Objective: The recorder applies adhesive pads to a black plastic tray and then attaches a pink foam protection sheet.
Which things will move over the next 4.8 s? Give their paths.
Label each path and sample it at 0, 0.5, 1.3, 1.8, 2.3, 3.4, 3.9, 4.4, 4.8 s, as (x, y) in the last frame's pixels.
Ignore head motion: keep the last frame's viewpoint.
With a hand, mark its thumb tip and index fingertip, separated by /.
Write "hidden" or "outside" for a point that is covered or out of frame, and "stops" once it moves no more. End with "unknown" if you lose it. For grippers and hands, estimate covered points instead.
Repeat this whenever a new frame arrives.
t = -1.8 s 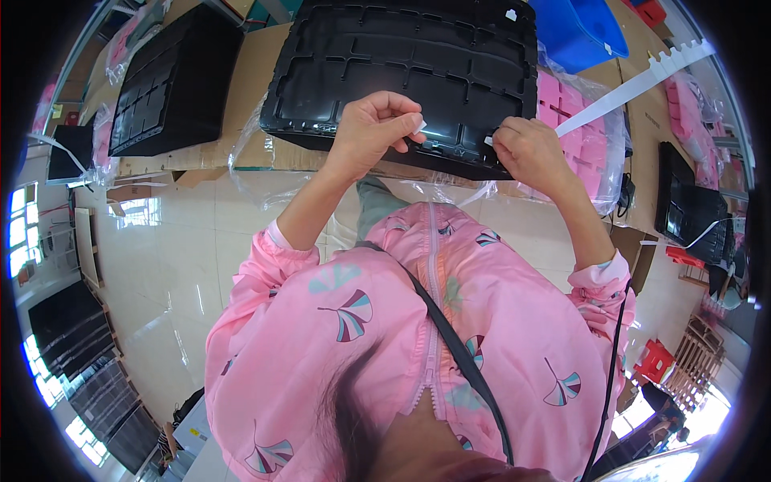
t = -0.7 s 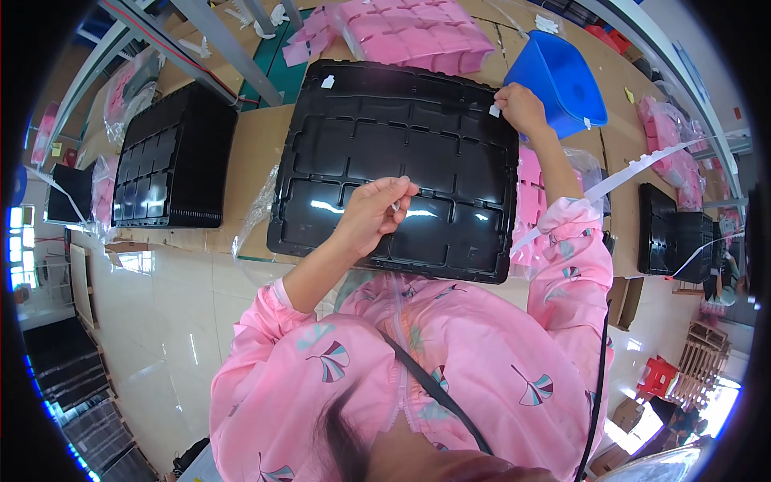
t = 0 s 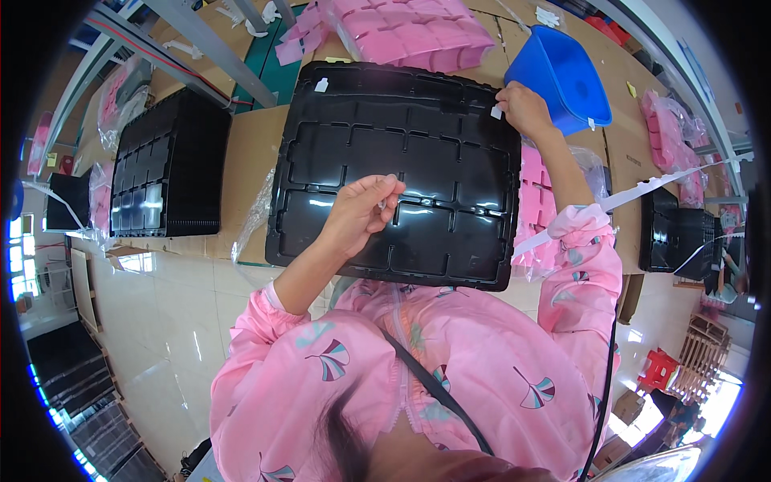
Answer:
small white backing paper: (382, 205) (377, 207) (360, 211) hidden hidden hidden hidden hidden hidden
small white backing paper: (496, 112) (495, 113) (495, 130) (468, 136) (470, 136) hidden (469, 134) stops
left hand: (388, 178)/(399, 189) (384, 179)/(395, 191) (367, 184)/(377, 192) (318, 88)/(319, 82) (323, 81)/(323, 80) (319, 86)/(317, 85) stops
right hand: (503, 102)/(501, 102) (504, 104)/(504, 107) (501, 133)/(506, 134) (478, 144)/(480, 143) (480, 145)/(481, 144) unknown

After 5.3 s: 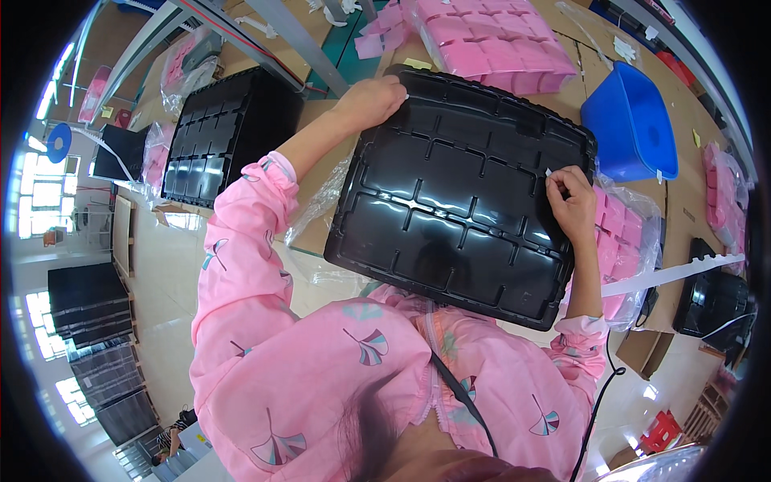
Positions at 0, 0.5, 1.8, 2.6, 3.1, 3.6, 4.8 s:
pink foam sheet: (616, 243) (616, 243) (598, 248) (640, 263) (521, 211) (491, 192) (483, 192)
small white backing paper: (548, 172) (596, 137) hidden hidden hidden hidden hidden
small white backing paper: (476, 100) (561, 122) hidden hidden hidden hidden hidden
left hand: (399, 99)/(395, 96) (548, 112)/(547, 118) (639, 183)/(637, 178) (634, 211)/(624, 221) (485, 193)/(490, 180) (410, 187)/(414, 179) (556, 199)/(554, 151)
right hand: (552, 182)/(554, 180) (606, 151)/(605, 150) (576, 238)/(578, 238) (666, 250)/(662, 246) (543, 233)/(570, 202) (543, 277)/(562, 250) (537, 285)/(539, 269)

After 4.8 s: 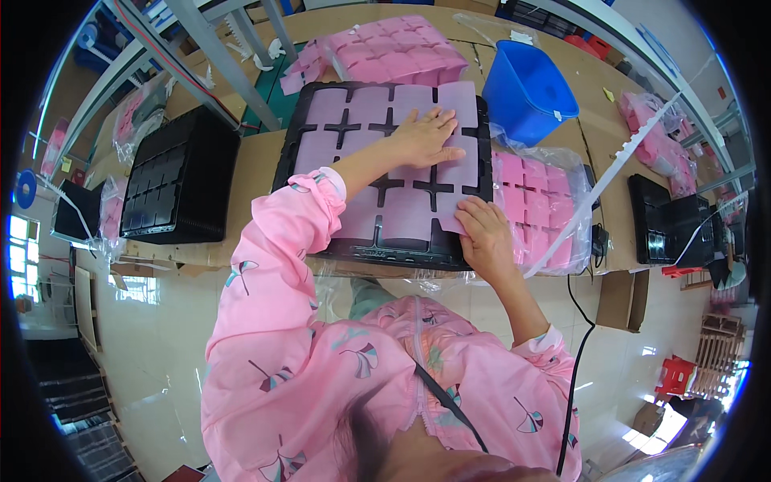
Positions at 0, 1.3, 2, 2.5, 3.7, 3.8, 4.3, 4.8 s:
left hand: (460, 156)/(451, 121) (362, 137)/(349, 109) (350, 142)/(326, 108) (348, 140)/(325, 104) (330, 272)/(314, 218) (327, 277)/(308, 222) (334, 272)/(318, 218) (326, 268)/(309, 216)
right hand: (466, 233)/(461, 214) (435, 126)/(448, 110) (443, 146)/(468, 122) (437, 139)/(464, 113) (452, 278)/(461, 237) (456, 286)/(466, 244) (439, 270)/(444, 238) (435, 266)/(441, 231)

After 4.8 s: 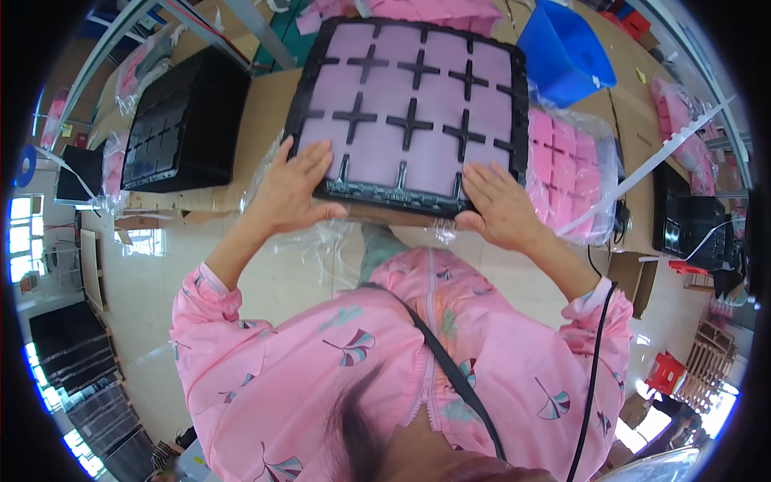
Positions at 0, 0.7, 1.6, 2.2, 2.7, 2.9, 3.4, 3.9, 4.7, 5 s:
black plastic tray: (412, 114) (412, 114) (412, 114) (397, 109) (138, 117) (143, 121) (169, 120) stops
pink foam sheet: (412, 108) (412, 108) (412, 108) (398, 101) hidden hidden hidden hidden hidden hidden
left hand: (342, 212)/(326, 154) (348, 209)/(328, 147) (379, 221)/(372, 181) (379, 179)/(389, 158) (110, 165)/(110, 164) (118, 163)/(121, 158) (142, 163)/(150, 170) (200, 130)/(191, 122) (212, 119)/(200, 105) (320, 83)/(320, 54)
right hand: (461, 217)/(470, 180) (462, 215)/(472, 179) (494, 221)/(496, 198) (498, 213)/(501, 193) (448, 194)/(446, 161) (429, 194)/(429, 167) (404, 205)/(406, 183) (397, 204)/(395, 190) (569, 177)/(610, 161) (623, 175)/(656, 189)

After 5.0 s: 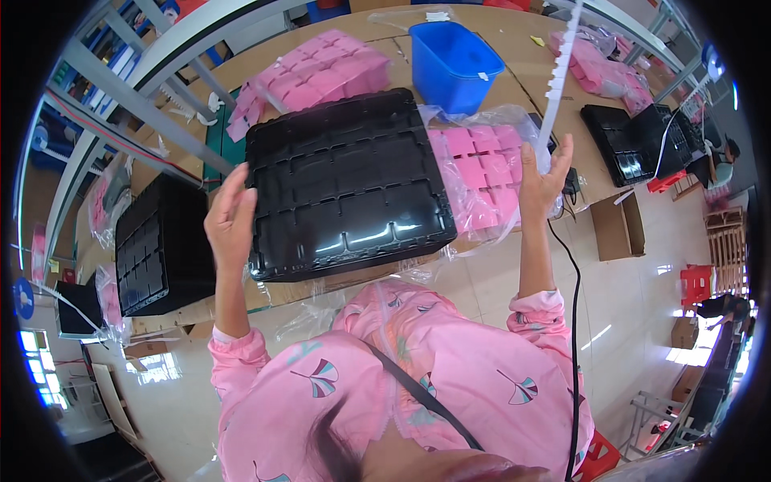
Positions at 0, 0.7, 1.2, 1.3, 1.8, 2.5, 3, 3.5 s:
white adhesive pad strip: (551, 108) (506, 101) (431, 128) (430, 134) (424, 149) (437, 148) (428, 160) (389, 179)
small white adhesive pad: hidden hidden hidden hidden hidden hidden (423, 181) (420, 215)
left hand: (251, 192)/(244, 170) (530, 124)/(507, 85) (455, 114)/(447, 123) (454, 124)/(450, 134) (436, 151)/(432, 154) (440, 140)/(443, 156) (427, 141)/(435, 155) (390, 164)/(396, 166)
right hand: (526, 146)/(567, 137) (468, 190)/(476, 197) (422, 218)/(430, 222) (421, 227)/(426, 230) (435, 180)/(447, 157) (438, 163)/(449, 152) (432, 182)/(435, 180) (422, 207)/(424, 206)

